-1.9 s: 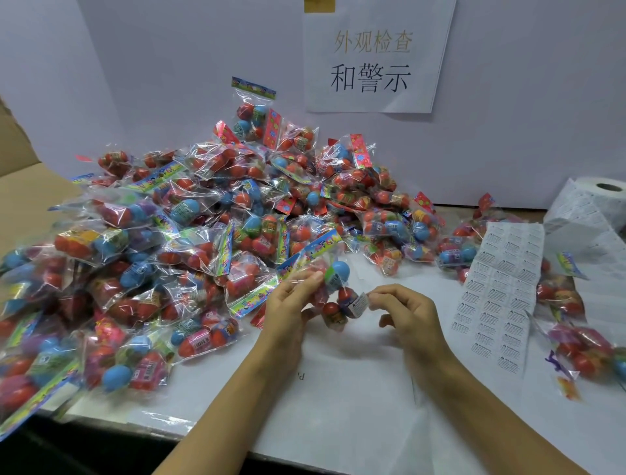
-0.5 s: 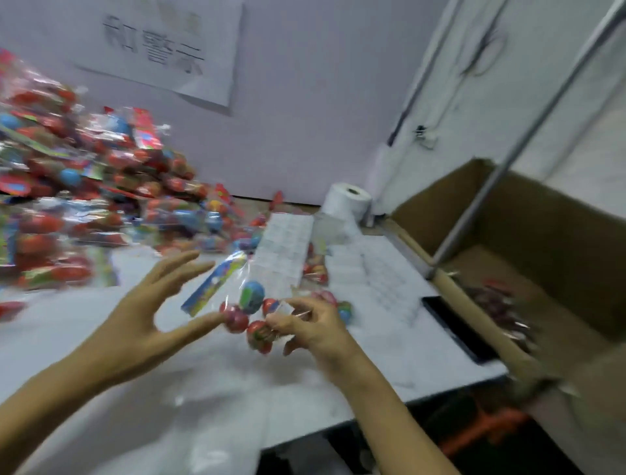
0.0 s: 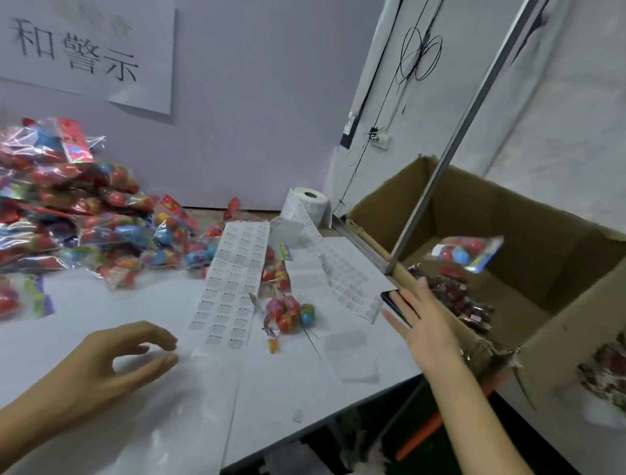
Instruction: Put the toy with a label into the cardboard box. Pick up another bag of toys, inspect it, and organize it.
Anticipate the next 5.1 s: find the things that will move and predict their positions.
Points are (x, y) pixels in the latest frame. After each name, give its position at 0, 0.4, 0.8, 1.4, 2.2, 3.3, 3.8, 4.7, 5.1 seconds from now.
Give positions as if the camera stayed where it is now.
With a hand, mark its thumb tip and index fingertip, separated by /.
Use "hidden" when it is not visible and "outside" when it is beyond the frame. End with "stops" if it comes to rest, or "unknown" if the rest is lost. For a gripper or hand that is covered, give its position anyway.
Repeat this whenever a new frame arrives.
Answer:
clear bag of red and pink toy eggs: (16, 297) (16, 297) (16, 297) (26, 315) (70, 317) (44, 328) (45, 322) (54, 335) (52, 334)
right hand: (413, 279)/(399, 281) (168, 293)/(167, 294) (63, 325)/(60, 326) (70, 318)/(64, 318) (81, 296)/(86, 292) (50, 309)/(54, 312) (66, 293)/(61, 299) (76, 294)/(71, 304) (80, 293)/(71, 302)

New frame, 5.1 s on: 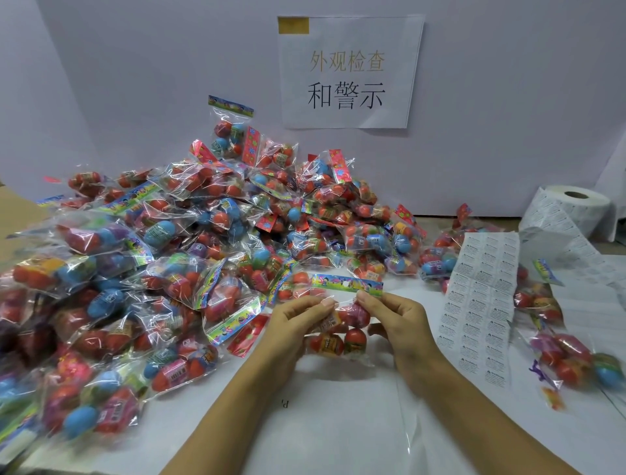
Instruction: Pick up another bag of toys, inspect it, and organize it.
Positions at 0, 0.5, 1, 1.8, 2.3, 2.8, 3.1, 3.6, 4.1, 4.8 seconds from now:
clear bag of red and pink toy eggs: (341, 323) (337, 307) (345, 297) (338, 315) (338, 315) (338, 306) (335, 299) (332, 309) (327, 300) (346, 327)
left hand: (336, 301)/(339, 309) (319, 283)/(333, 286) (323, 292)/(319, 285) (320, 292)/(330, 291) (322, 292)/(331, 293) (320, 286)/(329, 297) (311, 290)/(315, 295) (326, 295)/(325, 304) (326, 297)/(318, 299) (306, 273)/(319, 304)
right hand: (358, 293)/(351, 299) (336, 318)/(344, 298) (349, 306)/(352, 294) (354, 292)/(340, 300) (354, 293)/(341, 300) (338, 310)/(345, 303) (343, 315)/(345, 300) (347, 304)/(335, 301) (340, 308)/(340, 297) (358, 303)/(351, 292)

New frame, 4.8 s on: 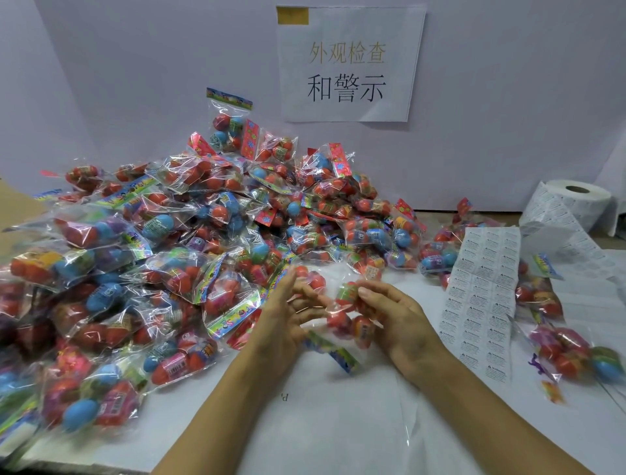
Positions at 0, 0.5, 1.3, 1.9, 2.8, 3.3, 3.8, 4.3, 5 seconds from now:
clear bag of red and pink toy eggs: (345, 321) (333, 333) (334, 330) (336, 314) (335, 305) (328, 303) (339, 311) (333, 317) (328, 298)
left hand: (306, 267)/(319, 298) (331, 295)/(337, 306) (332, 293)/(338, 295) (315, 278)/(332, 289) (312, 288)/(319, 282) (325, 288)/(325, 279) (332, 294)/(321, 279) (332, 293)/(334, 299) (325, 297)/(324, 280)
right hand: (358, 297)/(350, 286) (345, 299)/(343, 312) (345, 299)/(336, 301) (358, 285)/(338, 288) (360, 288)/(348, 278) (339, 303)/(342, 286) (348, 305)/(347, 289) (350, 293)/(334, 294) (365, 285)/(348, 292)

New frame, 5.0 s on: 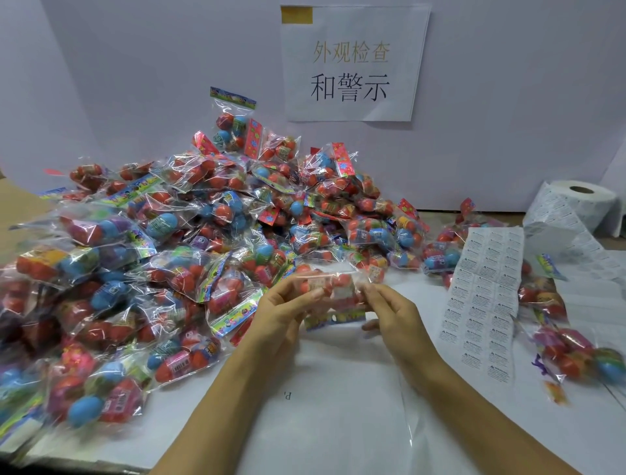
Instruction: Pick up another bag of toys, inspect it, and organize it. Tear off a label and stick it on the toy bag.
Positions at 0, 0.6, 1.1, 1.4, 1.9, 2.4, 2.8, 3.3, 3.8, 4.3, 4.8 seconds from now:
clear bag of red and pink toy eggs: (333, 297) (355, 303) (334, 314) (335, 318) (327, 294) stops
long white strip of labels: (483, 304) (483, 304) (483, 304) (483, 304) (483, 304) (482, 298) (481, 280) (426, 289) (418, 289) (421, 289) (422, 286)
left hand: (328, 296)/(327, 280) (351, 329)/(349, 292) (332, 300)/(331, 297) (334, 300)/(326, 287) (389, 337)/(392, 333) (420, 376)/(421, 354) (388, 349)/(394, 338) (352, 328)/(367, 319) (368, 332)/(373, 315) (365, 338)/(376, 329) (370, 311)/(376, 326)
right hand: (368, 285)/(351, 292) (362, 289)/(348, 288) (344, 297)/(340, 297) (350, 300)/(342, 302) (412, 261)/(387, 265) (431, 257)/(392, 260) (453, 246)/(410, 253) (388, 276)/(370, 289) (371, 312)/(379, 314) (369, 323)/(372, 326) (376, 320)/(376, 322)

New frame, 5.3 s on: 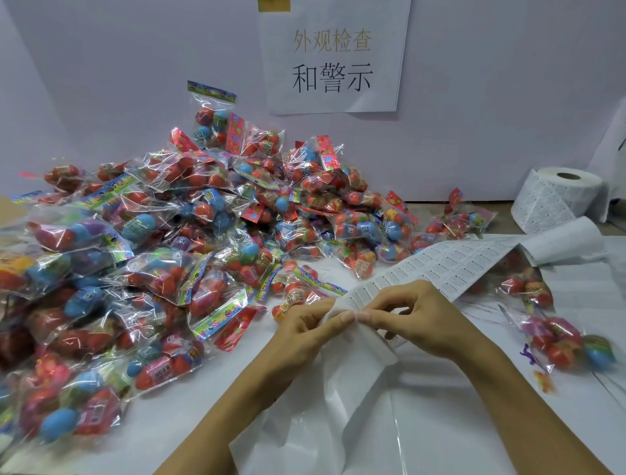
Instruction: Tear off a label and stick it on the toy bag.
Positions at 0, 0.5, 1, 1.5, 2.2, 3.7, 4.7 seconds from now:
clear bag of red and pink toy eggs: (305, 295) (305, 295) (305, 295) (305, 295) (320, 314) (309, 278) (311, 279)
long white strip of labels: (406, 280) (409, 278) (446, 285) stops
small white printed label: hidden (382, 304) (375, 292) (351, 294) (384, 255) (337, 303) (335, 302)
left hand: (352, 306)/(367, 311) (366, 329)/(365, 303) (360, 313)/(366, 318) (338, 292)/(351, 307) (335, 310)/(316, 299) (326, 296)/(314, 269) (337, 299)/(309, 267)
right hand: (357, 314)/(361, 322) (387, 305)/(390, 317) (382, 281)/(381, 293) (339, 306)/(349, 278) (347, 301)/(383, 251) (338, 301)/(341, 307) (335, 303)/(339, 307)

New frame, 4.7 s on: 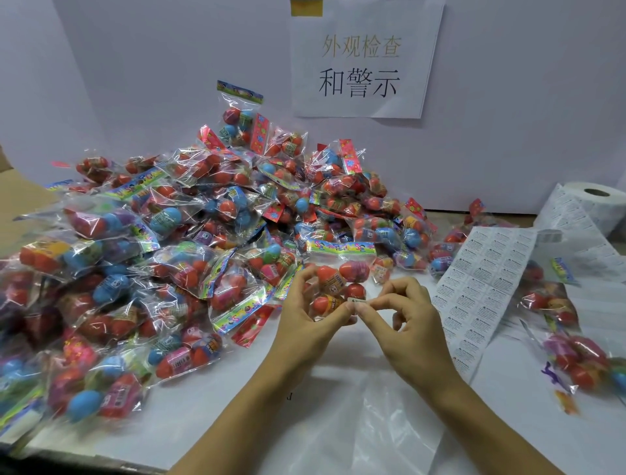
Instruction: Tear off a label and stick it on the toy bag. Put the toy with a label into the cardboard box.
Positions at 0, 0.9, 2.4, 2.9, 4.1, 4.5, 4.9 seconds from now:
clear bag of red and pink toy eggs: (337, 280) (329, 276) (338, 283) (338, 285) outside hidden hidden
small white printed label: (354, 306) (353, 295) (355, 304) (354, 309) outside hidden hidden
clear bag of red toy eggs: (308, 277) (308, 277) (308, 277) (308, 277) (308, 277) (308, 277) (324, 282)
left hand: (356, 303)/(330, 269) (346, 296)/(325, 268) (358, 308)/(335, 277) (344, 304)/(334, 281) unknown
right hand: (355, 306)/(359, 310) (362, 298)/(370, 295) (360, 297)/(363, 288) (363, 296)/(363, 292) outside outside/(611, 357) (381, 299)/(380, 304)

